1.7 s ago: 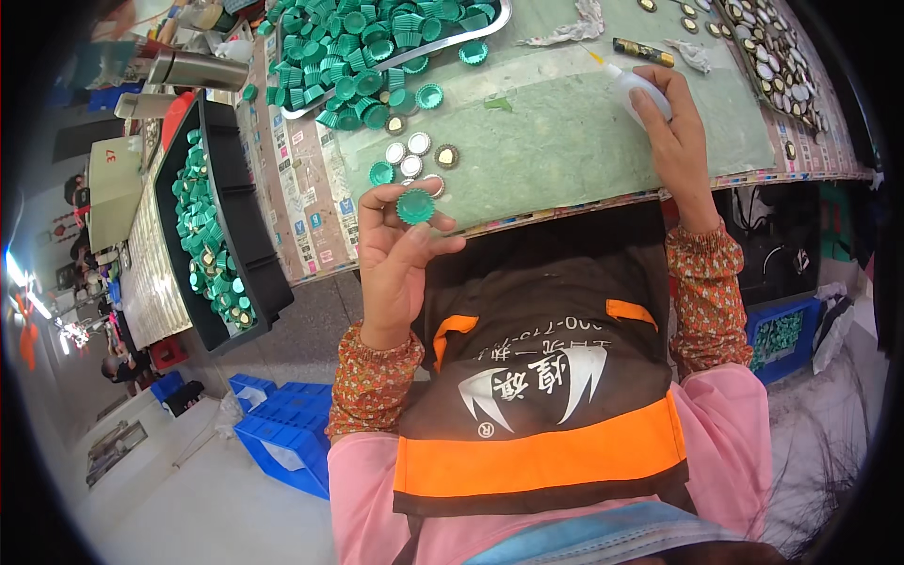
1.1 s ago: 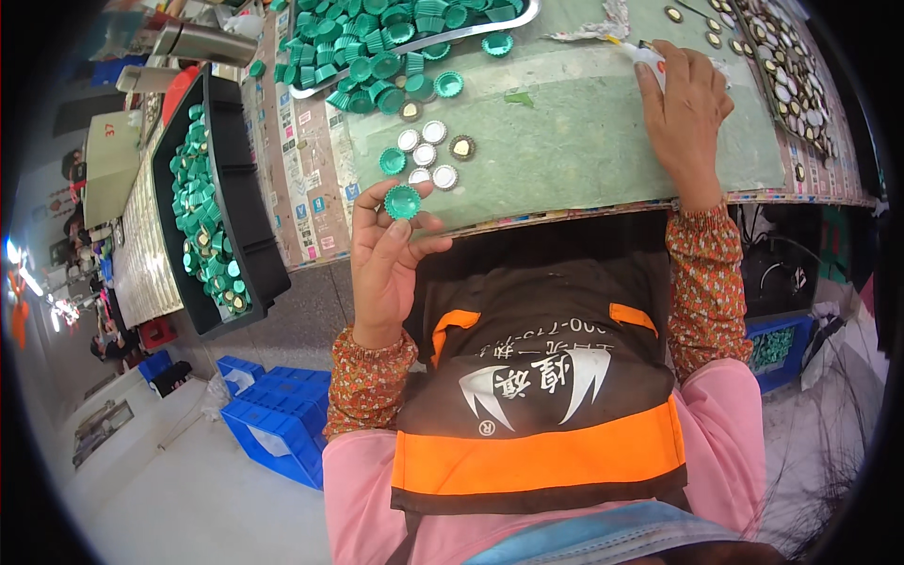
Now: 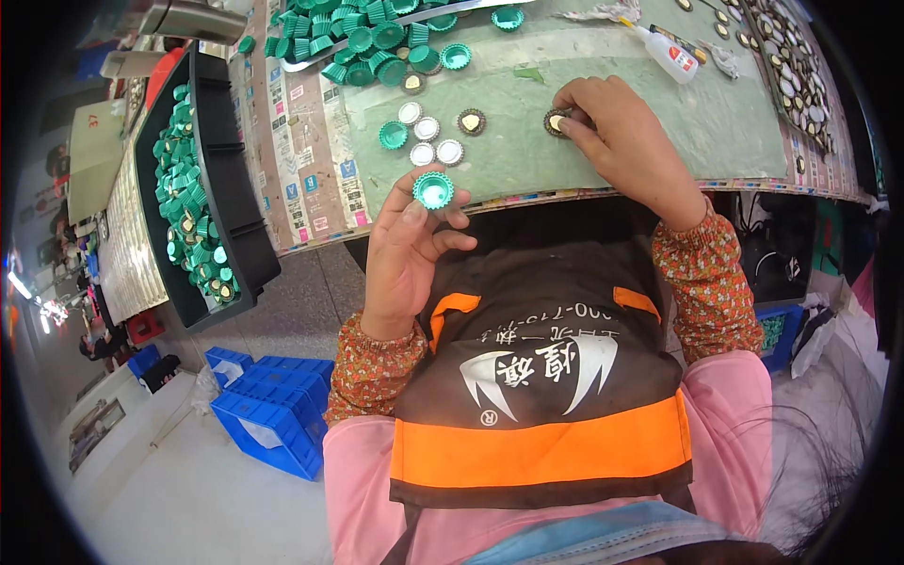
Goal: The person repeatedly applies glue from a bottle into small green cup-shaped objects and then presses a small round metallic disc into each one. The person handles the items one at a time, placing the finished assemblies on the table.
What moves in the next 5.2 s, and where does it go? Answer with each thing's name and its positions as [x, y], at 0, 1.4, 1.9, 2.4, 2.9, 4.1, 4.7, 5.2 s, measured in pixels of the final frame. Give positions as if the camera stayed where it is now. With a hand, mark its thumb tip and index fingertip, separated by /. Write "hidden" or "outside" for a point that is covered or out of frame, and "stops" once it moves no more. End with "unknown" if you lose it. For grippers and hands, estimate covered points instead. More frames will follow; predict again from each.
white glue bottle with yellow nozzle: [670, 55] [670, 55] [670, 55] [670, 55] [670, 55] [643, 85] [579, 144] [552, 161]
green fluted cup: [432, 191] [481, 204] [490, 207] [495, 215] [438, 195] hidden hidden hidden
green fluted cup: hidden hidden hidden hidden hidden [414, 123] [530, 159] [520, 193]
round brown-and-gold disc with white back: [558, 123] [498, 207] [499, 211] [498, 221] [439, 192] hidden hidden hidden
left hand: [413, 203]/[435, 167] [468, 212]/[486, 176] [486, 218]/[493, 181] [492, 220]/[490, 200] [429, 193]/[436, 177] [414, 119]/[430, 101] [535, 160]/[531, 137] [501, 196]/[521, 172]
right hand: [574, 120]/[571, 105] [516, 230]/[508, 190] [514, 235]/[516, 208] [516, 227]/[523, 212] [531, 197]/[526, 176] [650, 96]/[656, 70] [555, 170]/[562, 138] [533, 183]/[544, 158]

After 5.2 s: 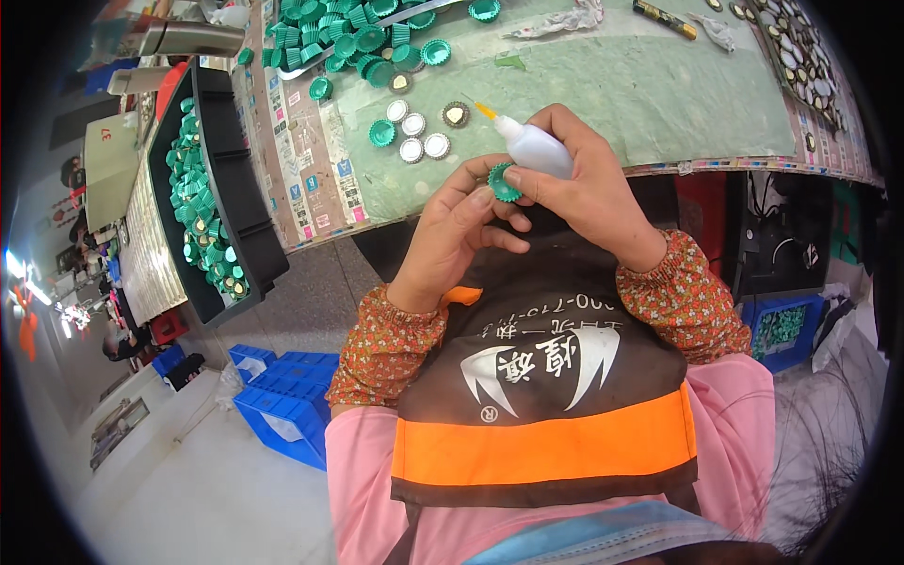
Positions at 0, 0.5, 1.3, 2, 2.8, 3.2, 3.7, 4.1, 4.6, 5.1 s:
white glue bottle with yellow nozzle: [535, 148] [561, 214] [546, 230] [605, 162] [651, 91] [645, 56] stops
green fluted cup: [506, 182] [462, 181] [476, 193] [458, 199] [438, 197] [423, 178] [420, 170] [410, 181] [424, 184] [440, 183]
round brown-and-gold disc with white back: [455, 114] [455, 114] [455, 114] [455, 114] [455, 114] [455, 114] [455, 114] [456, 115] [529, 136] [529, 136]
left hand: [485, 186]/[508, 161] [440, 191]/[468, 150] [460, 201]/[483, 165] [441, 204]/[458, 184] [454, 213]/[429, 159] [439, 197]/[430, 143] [402, 184]/[414, 138] [384, 190]/[403, 151] [405, 196]/[420, 151] [423, 199]/[442, 159]
right hand: [515, 171]/[528, 146] [542, 232]/[547, 187] [529, 237]/[540, 211] [584, 165]/[592, 143] [638, 92]/[640, 74] [636, 56]/[642, 38] [520, 61]/[515, 50] [471, 118]/[460, 98] [545, 116]/[524, 103] [555, 149]/[550, 119]

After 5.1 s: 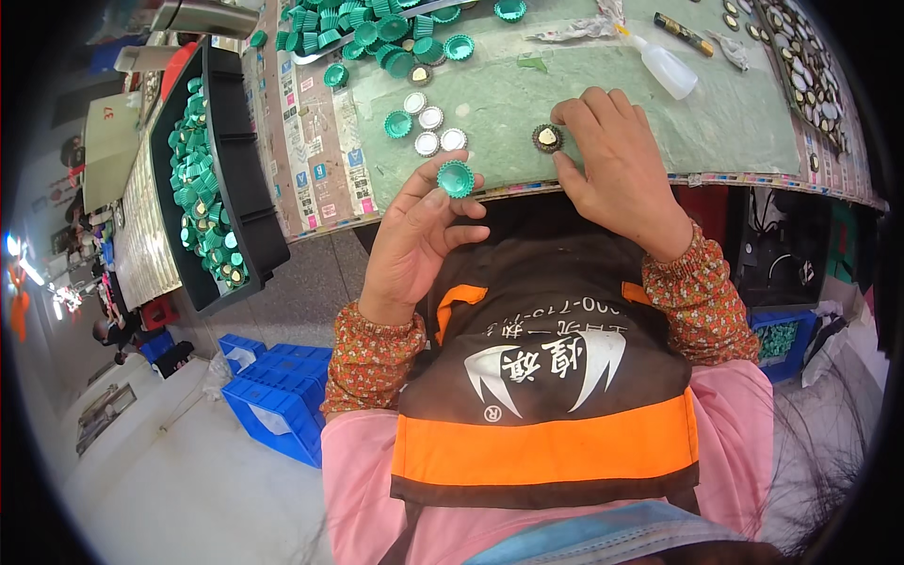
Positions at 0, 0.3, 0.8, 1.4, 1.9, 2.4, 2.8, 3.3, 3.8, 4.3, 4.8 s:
green fluted cup: [455, 178] [460, 180] [469, 184] [480, 196] [486, 199] [483, 198] [489, 203] [487, 206] [484, 205] [484, 209] hidden
round brown-and-gold disc with white back: [547, 137] [547, 137] [525, 158] [491, 198] [492, 202] [491, 207] [490, 210] [488, 211] [486, 211] [487, 214] hidden
left hand: [438, 193]/[458, 155] [441, 192]/[460, 154] [448, 192]/[474, 160] [466, 200]/[488, 171] [473, 201]/[492, 173] [486, 204]/[492, 180] [485, 207]/[492, 190] [485, 209]/[489, 191] [480, 207]/[487, 193] [482, 208]/[485, 200] [200, 209]/[209, 169]
right hand: [571, 153]/[569, 122] [570, 149]/[561, 122] [550, 174]/[548, 143] [512, 218]/[509, 181] [515, 225]/[510, 190] [507, 227]/[505, 199] [510, 217]/[518, 205] [503, 212]/[517, 207] [500, 205]/[507, 205] [496, 210]/[505, 212] [663, 77]/[666, 57]

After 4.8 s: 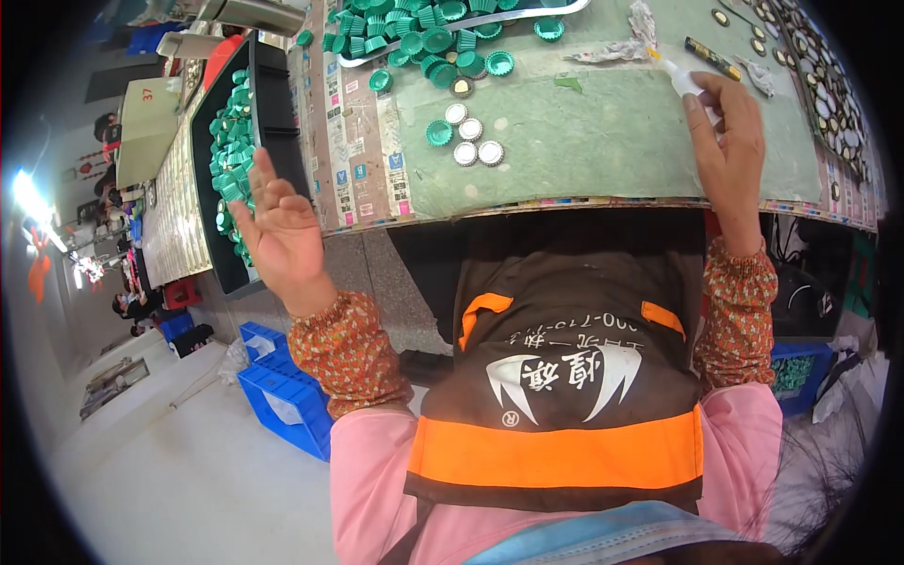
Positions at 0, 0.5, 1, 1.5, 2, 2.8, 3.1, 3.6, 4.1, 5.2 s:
white glue bottle with yellow nozzle: [692, 89] [692, 87] [570, 169] [554, 199] [605, 216] [585, 245] [585, 245] [601, 230] [588, 237] [704, 110]
green fluted cup: [439, 133] [436, 140] [531, 183] [550, 235] [513, 192] [520, 197] [525, 200] [512, 201] [508, 205] [478, 173]
left hand: [242, 196]/[253, 159] [434, 146]/[427, 132] [525, 187]/[523, 172] [526, 208]/[550, 204] [492, 199]/[523, 170] [504, 214]/[520, 171] [510, 214]/[524, 180] [493, 206]/[509, 195] [507, 225]/[496, 190] [472, 194]/[467, 151]
right hand: [690, 102]/[693, 82] [691, 93]/[694, 62] [545, 199]/[546, 166] [558, 216]/[543, 175] [590, 235]/[594, 189] [568, 252]/[578, 227] [566, 251]/[576, 226] [581, 234]/[591, 211] [566, 244]/[581, 221] [696, 103]/[700, 87]

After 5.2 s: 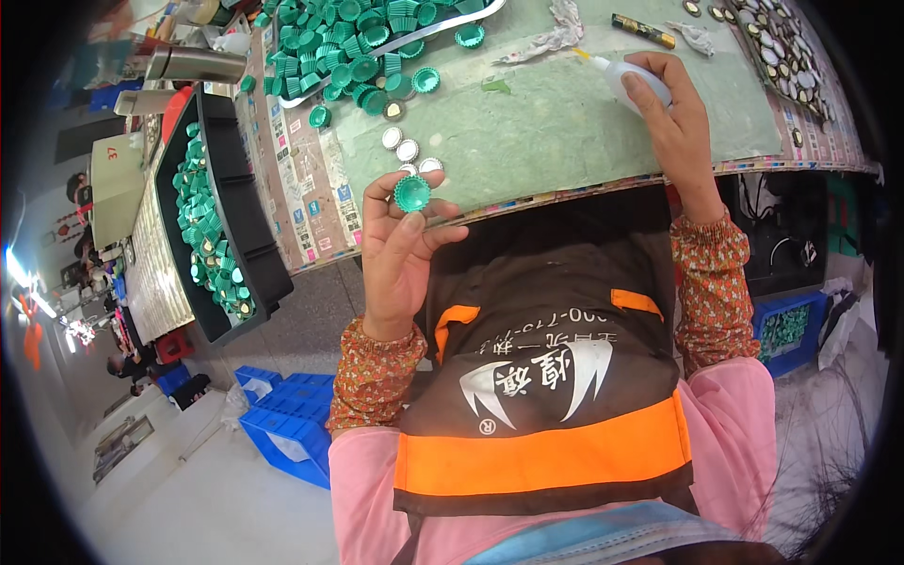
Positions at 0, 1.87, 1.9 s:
white glue bottle with yellow nozzle: [638, 85] [613, 67] [613, 67]
green fluted cup: [411, 194] [381, 211] [384, 208]
round brown-and-gold disc with white back: [407, 150] [492, 152] [498, 149]
left hand: [415, 214]/[406, 172] [375, 227]/[376, 190] [376, 227]/[379, 189]
right hand: [631, 79]/[634, 62] [518, 150]/[503, 146] [534, 153]/[518, 149]

